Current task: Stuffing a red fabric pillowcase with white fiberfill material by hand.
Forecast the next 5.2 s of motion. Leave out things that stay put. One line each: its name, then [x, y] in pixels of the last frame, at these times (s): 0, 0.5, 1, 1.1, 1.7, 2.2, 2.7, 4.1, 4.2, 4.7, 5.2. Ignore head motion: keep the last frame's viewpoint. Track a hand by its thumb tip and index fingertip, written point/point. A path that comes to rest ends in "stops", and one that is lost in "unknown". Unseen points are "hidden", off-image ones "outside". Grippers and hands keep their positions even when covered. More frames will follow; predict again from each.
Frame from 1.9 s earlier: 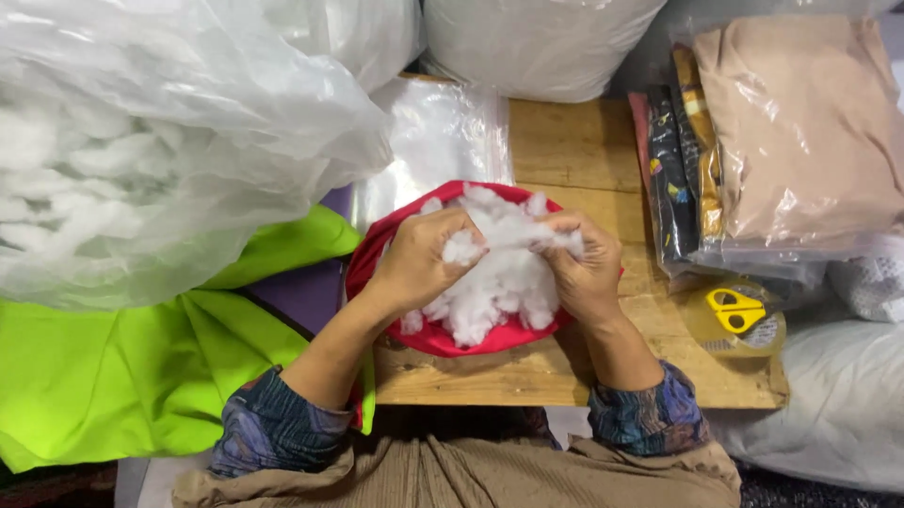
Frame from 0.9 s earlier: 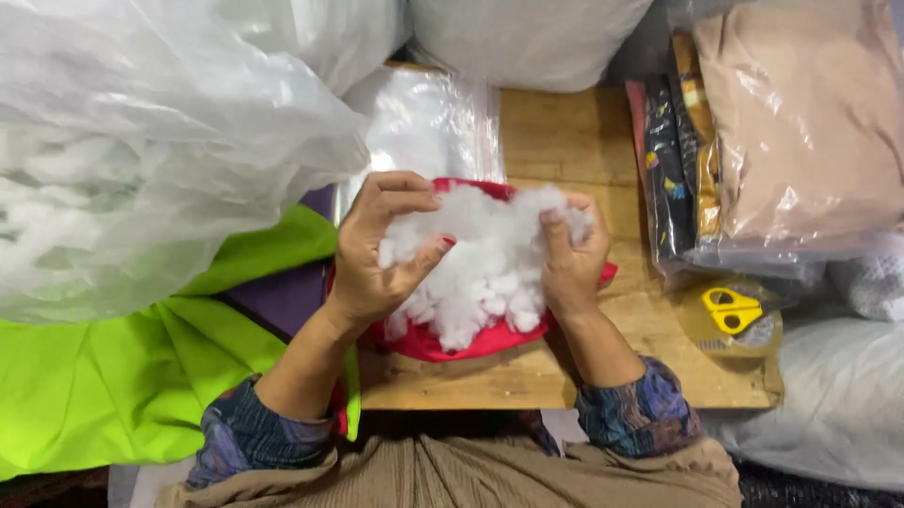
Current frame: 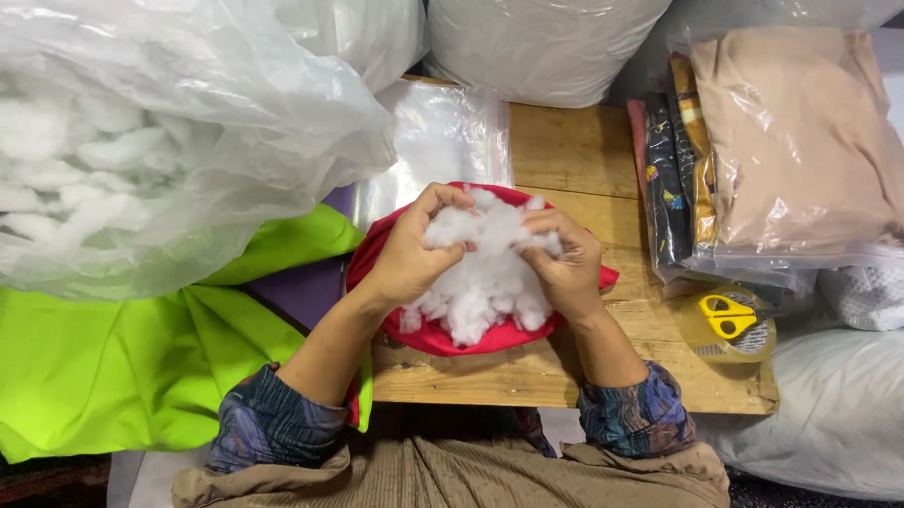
left hand: [465, 249]/[474, 203] [446, 223]/[469, 193] [472, 255]/[492, 235] [473, 255]/[490, 227] [473, 234]/[479, 215] [482, 248]/[486, 241] [452, 213]/[453, 204] [494, 275]/[496, 227] [493, 271]/[496, 237] [475, 262]/[481, 241] [508, 279]/[500, 224]
right hand: [511, 241]/[521, 233] [536, 241]/[552, 235] [489, 259]/[506, 208] [490, 264]/[500, 222] [506, 250]/[522, 224] [496, 252]/[503, 233] [608, 234]/[605, 227] [496, 256]/[499, 222] [499, 257]/[501, 242] [539, 240]/[540, 238] [495, 253]/[519, 242]

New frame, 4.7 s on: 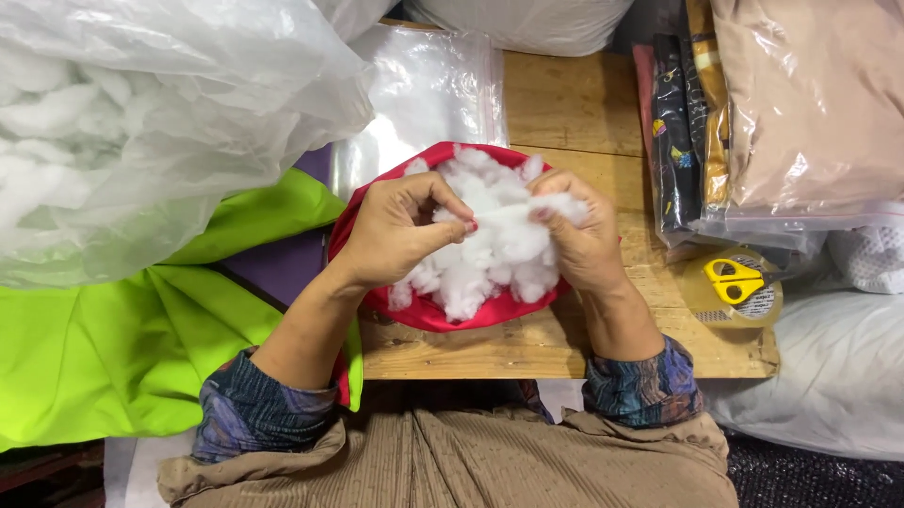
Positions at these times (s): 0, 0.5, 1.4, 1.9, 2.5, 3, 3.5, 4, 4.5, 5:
white fiberfill pile: [487, 234] [476, 231] [489, 226] [482, 211] [477, 235] [472, 225] [464, 235] [479, 227] [472, 232] [465, 231]
left hand: [467, 232]/[474, 209] [503, 250]/[494, 189] [437, 224]/[447, 220] [515, 276]/[512, 253] [459, 210]/[465, 207] [503, 256]/[486, 155] [456, 203]/[457, 187] [439, 197]/[444, 184] [446, 200]/[443, 195] [462, 216]/[476, 177]
right hand: [537, 205]/[538, 203] [489, 221]/[515, 209] [631, 155]/[626, 156] [493, 198]/[493, 188] [515, 238]/[490, 171] [495, 232]/[495, 171] [493, 238]/[483, 206] [560, 174]/[578, 153] [513, 207]/[512, 191] [482, 229]/[486, 215]

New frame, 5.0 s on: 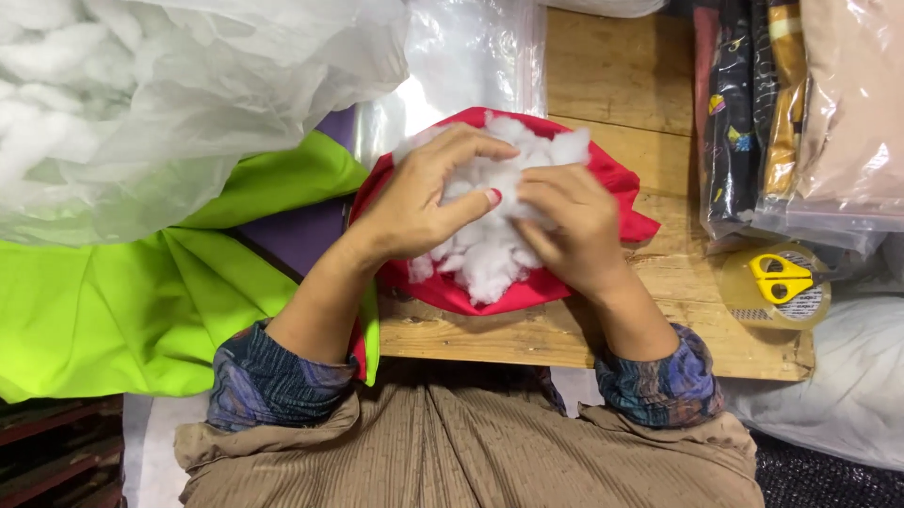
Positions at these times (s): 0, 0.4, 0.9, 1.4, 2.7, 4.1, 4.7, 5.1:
white fiberfill pile: [494, 212] [495, 203] [518, 173] [530, 208] [531, 208] [515, 208] [531, 203] [510, 211]
left hand: [494, 196]/[512, 153] [466, 196]/[481, 187] [478, 187]/[491, 166] [510, 256]/[514, 208] [507, 244]/[507, 219] [513, 223]/[501, 196] [470, 188]/[446, 199] [504, 243]/[506, 203]
right hand: [512, 210]/[518, 195] [502, 255]/[512, 237] [471, 235]/[475, 229] [604, 173]/[584, 170] [570, 222]/[563, 195] [530, 204]/[528, 204] [696, 137]/[660, 145] [530, 208]/[517, 199]

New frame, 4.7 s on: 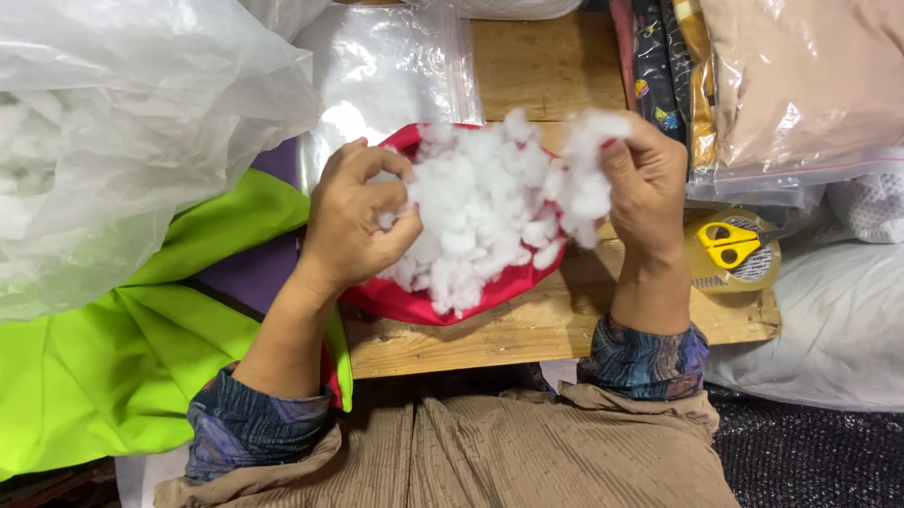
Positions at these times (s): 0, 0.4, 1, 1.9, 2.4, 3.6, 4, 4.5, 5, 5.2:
white fiberfill pile: [473, 209] [460, 218] [464, 206] [457, 221] [457, 214] [440, 227] [467, 215] [450, 215] [441, 202] [452, 198]
left hand: [416, 202]/[394, 216] [458, 251]/[452, 211] [468, 243]/[455, 232] [440, 212]/[454, 197] [474, 232]/[469, 195] [457, 297]/[463, 193] [432, 241]/[457, 184] [433, 223]/[438, 176] [466, 265]/[487, 207] [449, 228]/[451, 209]
right hand: [611, 126]/[583, 137] [482, 212]/[469, 205] [535, 267]/[503, 213] [500, 273]/[471, 181] [474, 221]/[475, 207] [467, 240]/[450, 212] [553, 245]/[532, 187] [481, 235]/[456, 205] [478, 209]/[473, 201] [501, 201]/[489, 185]

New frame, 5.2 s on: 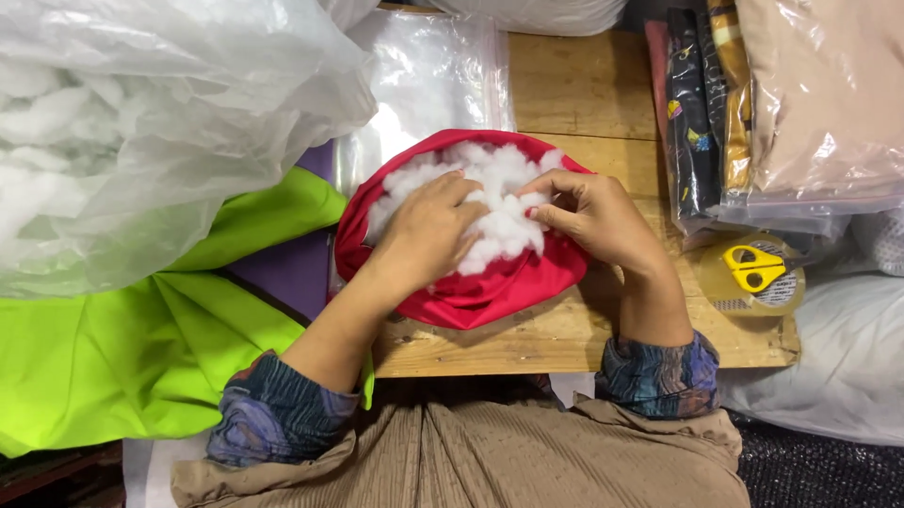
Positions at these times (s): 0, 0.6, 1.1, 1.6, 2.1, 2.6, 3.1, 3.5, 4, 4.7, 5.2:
white fiberfill pile: [480, 206] [494, 213] [488, 226] [484, 216] [478, 220] [477, 250] stops
handful of white fiberfill: hidden hidden hidden hidden hidden hidden outside outside [255, 230] [483, 174] [476, 184]
left hand: [475, 235]/[479, 217] [509, 255]/[508, 200] [489, 299]/[483, 180] [453, 248]/[464, 206] [473, 254]/[477, 192] [416, 266]/[391, 181] outside outside [262, 210]/[250, 182] [504, 204]/[501, 145] [482, 193]/[484, 176]
right hand: [532, 212]/[521, 195] [540, 191]/[546, 166] [528, 225]/[496, 169] [523, 227]/[514, 191] [495, 238]/[478, 179] [439, 267]/[419, 213] outside outside [291, 245]/[227, 186] [509, 184]/[518, 149] [487, 234]/[505, 157]

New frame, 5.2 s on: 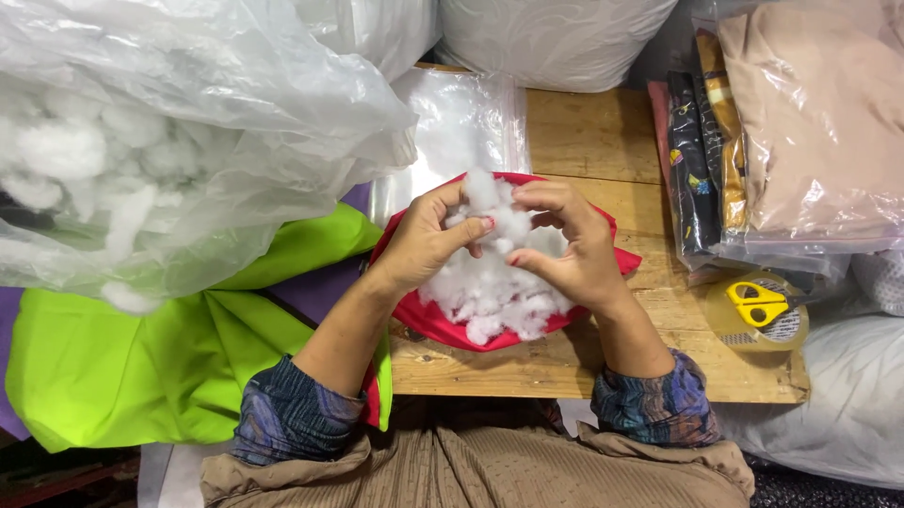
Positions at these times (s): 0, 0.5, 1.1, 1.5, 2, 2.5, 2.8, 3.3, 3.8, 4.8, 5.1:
handful of white fiberfill: [492, 214] [496, 225] [484, 209] [485, 217] [508, 209] [496, 218] [496, 206] [497, 216] [501, 212] [670, 235] [553, 217]
left hand: [497, 223]/[499, 208] [502, 248]/[498, 244] [472, 199]/[456, 204] [496, 233]/[486, 185] [476, 208]/[476, 181] [510, 248]/[499, 200] [484, 217]/[480, 190] [495, 230]/[497, 200] [491, 232]/[495, 204] [470, 198]/[468, 194] [482, 206]/[488, 185]
right hand: [501, 258]/[518, 192] [506, 235]/[511, 225] [528, 220]/[543, 211] [494, 240]/[511, 211] [543, 213]/[552, 196] [504, 228]/[507, 214] [526, 215]/[548, 183] [520, 217]/[508, 213] [516, 233]/[527, 221] [723, 206]/[717, 197] [601, 224]/[620, 210]

